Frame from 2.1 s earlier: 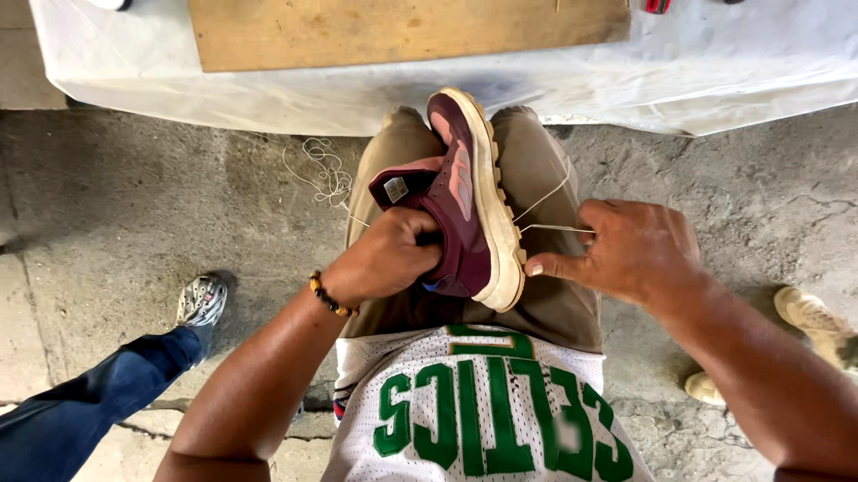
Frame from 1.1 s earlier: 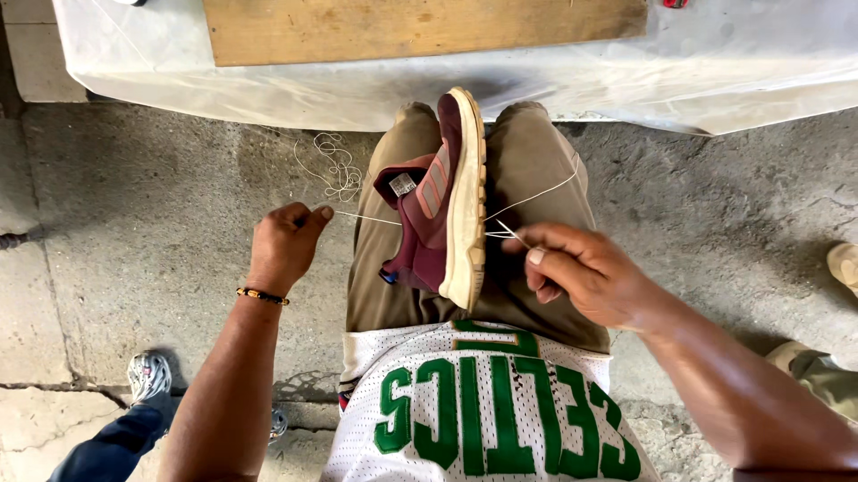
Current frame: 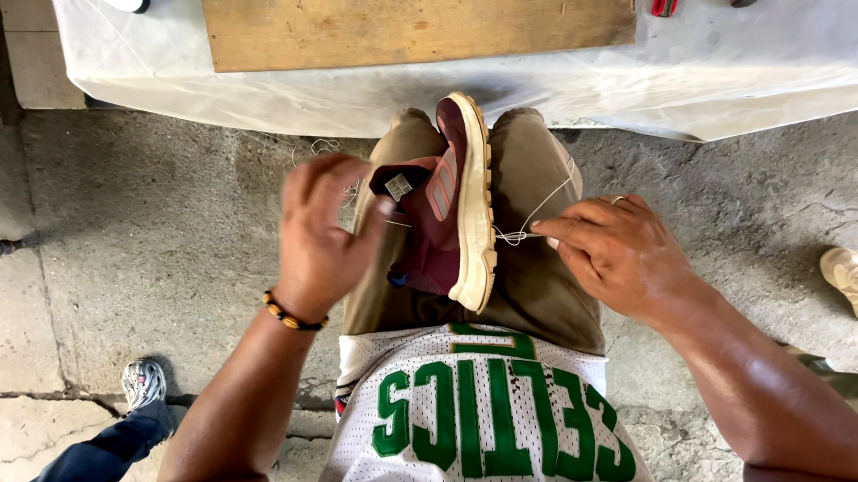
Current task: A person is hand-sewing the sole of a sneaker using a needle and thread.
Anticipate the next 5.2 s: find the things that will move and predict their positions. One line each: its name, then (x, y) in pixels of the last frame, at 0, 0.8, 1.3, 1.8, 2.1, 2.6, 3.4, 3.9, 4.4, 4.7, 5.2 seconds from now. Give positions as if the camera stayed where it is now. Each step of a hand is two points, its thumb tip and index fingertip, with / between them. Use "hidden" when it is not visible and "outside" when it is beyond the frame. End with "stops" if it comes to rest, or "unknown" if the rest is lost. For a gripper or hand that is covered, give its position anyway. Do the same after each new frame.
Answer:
stitching awl with dark handle: (552, 236) (602, 216) (717, 162) (586, 207) (721, 108) (524, 224) (531, 228) (507, 243) (511, 238) (621, 198) (574, 276)
white sewing thread: (512, 237) (530, 226) (544, 202) (527, 228) (510, 223) (509, 227) (503, 233) (488, 247) (494, 242) (524, 223) (523, 230)
left hand: (387, 200)/(371, 167) (560, 166)/(570, 161) (521, 191)/(494, 184) (575, 55)/(590, 44) (392, 136)/(394, 129) (412, 235)/(409, 260) (394, 251)/(403, 242) (361, 233)/(339, 244) (346, 238)/(331, 248) (357, 224)/(335, 199) (447, 279)/(457, 262)
right hand: (561, 247)/(538, 228) (575, 224)/(560, 217) (634, 161)/(629, 141) (593, 210)/(574, 226) (699, 96)/(695, 76) (518, 212)/(489, 206) (487, 271)/(520, 240) (470, 276)/(504, 262) (481, 279)/(503, 259) (584, 198)/(594, 173) (577, 296)/(550, 255)

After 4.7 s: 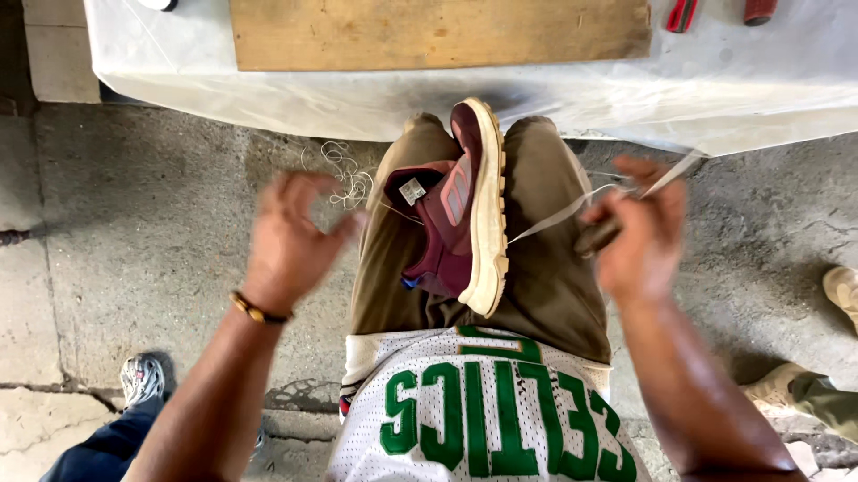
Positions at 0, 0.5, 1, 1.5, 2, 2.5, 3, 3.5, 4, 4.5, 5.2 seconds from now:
maroon sneaker with cream sole: (463, 210) (468, 208) (470, 210) (468, 210) (465, 211) (455, 209) (447, 204) (474, 200) (490, 203) (503, 198) (492, 197)
stitching awl with dark handle: (630, 206) (583, 281) (582, 285) (582, 283) (574, 277) (533, 278) (522, 265) (573, 233) (558, 246) (591, 246) (618, 297)
white sewing thread: (534, 228) (532, 235) (532, 235) (532, 235) (532, 235) (532, 235) (532, 235) (340, 183) (362, 194) (552, 236) (537, 250)
left hand: (370, 223)/(349, 198) (457, 279)/(467, 263) (456, 277)/(466, 264) (457, 279)/(465, 268) (465, 285)/(449, 285) (461, 284)/(450, 283) (457, 283)/(460, 268) (432, 232)/(433, 227) (456, 246)/(472, 250) (460, 254)/(469, 261) (395, 230)/(387, 243)
right hand: (593, 205)/(605, 181) (585, 301)/(559, 260) (581, 299)/(557, 266) (582, 299)/(557, 266) (585, 292)/(544, 267) (535, 289)/(507, 267) (520, 280)/(503, 265) (568, 251)/(545, 235) (546, 257)/(539, 250) (545, 262)/(595, 264) (620, 269)/(587, 284)

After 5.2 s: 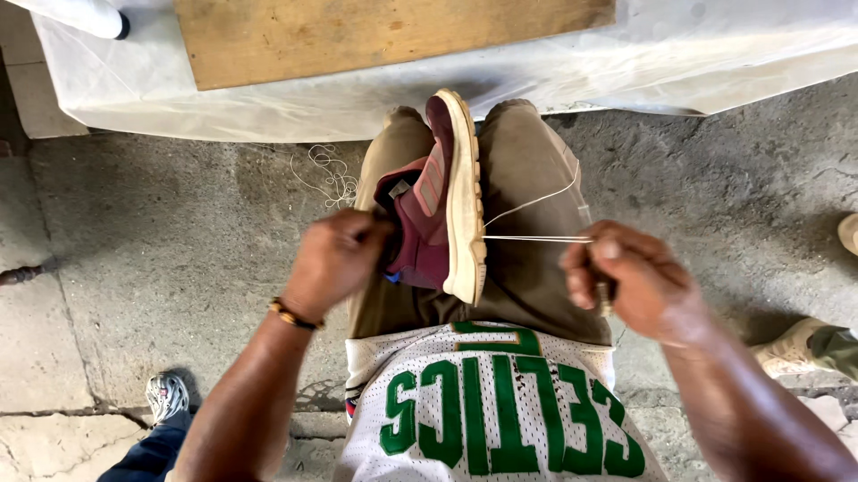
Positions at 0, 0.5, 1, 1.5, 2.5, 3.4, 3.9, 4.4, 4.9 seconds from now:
stitching awl with dark handle: (602, 281) (548, 230) (577, 242) (759, 255) (742, 137) (580, 270) (518, 232) (503, 237) (607, 177)
white sewing thread: (523, 237) (506, 231) (521, 232) (580, 177) (608, 103) (501, 231) (501, 240) (494, 245) (502, 224)
left hand: (378, 232)/(371, 246) (322, 216)/(314, 213) (413, 223)/(406, 192) (559, 194)/(558, 199) (600, 137)/(596, 151) (372, 248)/(358, 266) (381, 239)/(364, 235) (337, 226)/(316, 241) (386, 268)/(355, 242)
right hand: (601, 252)/(570, 270) (549, 233)/(534, 226) (576, 249)/(560, 255) (779, 141)/(767, 138) (757, 65)/(763, 55) (568, 253)/(553, 237) (473, 271)/(511, 254) (471, 270)/(503, 259) (579, 176)/(580, 147)

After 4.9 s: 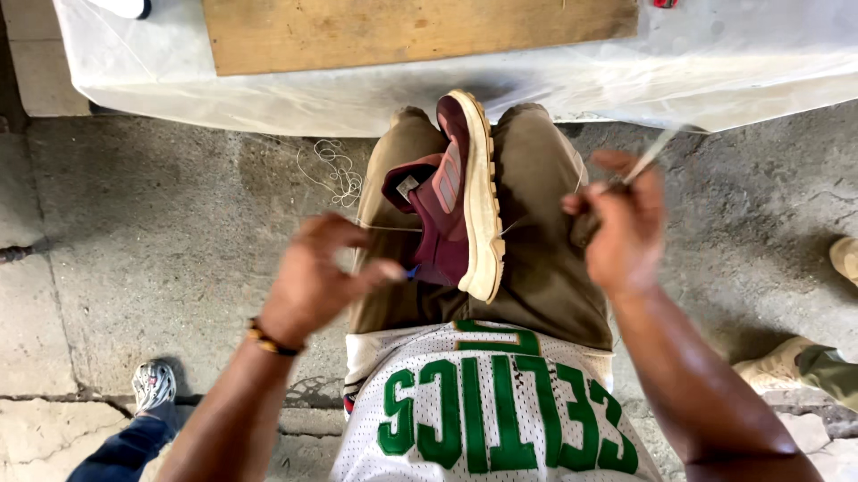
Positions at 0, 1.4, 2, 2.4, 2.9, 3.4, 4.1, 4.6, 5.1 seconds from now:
maroon sneaker with cream sole: (459, 201) (441, 212) (453, 207) (455, 206) (465, 207) (463, 197) (475, 200) stops
stitching awl with dark handle: (619, 187) (526, 267) (569, 283) (568, 284) (591, 270) (549, 264) (564, 229) (568, 226) (565, 217)
white sewing thread: (512, 229) (515, 199) (515, 199) (515, 199) (515, 199) (515, 199) (524, 198) (536, 195) (535, 194)
left hand: (395, 266)/(365, 240) (421, 259)/(423, 248) (445, 269)/(443, 257) (448, 270)/(448, 253) (482, 283)/(486, 250) (481, 280)/(468, 254) (410, 204)/(418, 195) (428, 231)/(440, 212) (388, 207)/(394, 207)
right hand: (592, 185)/(594, 157) (533, 280)/(506, 241) (569, 300)/(547, 267) (568, 301)/(544, 269) (604, 287)/(563, 261) (555, 276)/(525, 257) (559, 243)/(536, 225) (563, 238)/(544, 223) (566, 230)/(546, 212)

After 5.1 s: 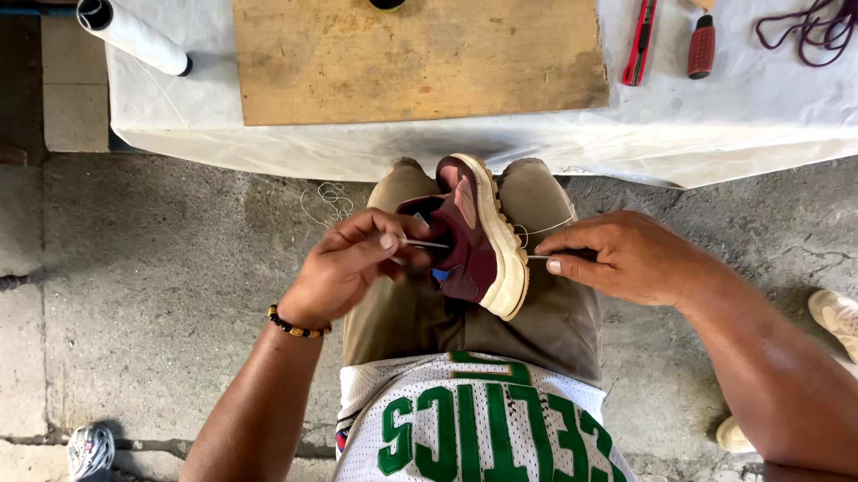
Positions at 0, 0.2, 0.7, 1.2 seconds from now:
stitching awl with dark handle: (552, 256) (556, 257) (541, 279) (549, 281)
left hand: (395, 241)/(400, 242) (419, 243)/(432, 242) (452, 277)/(472, 277) (448, 284)/(466, 286)
right hand: (553, 267)/(536, 251) (556, 258)/(534, 248) (529, 290)/(544, 291) (529, 302)/(559, 293)

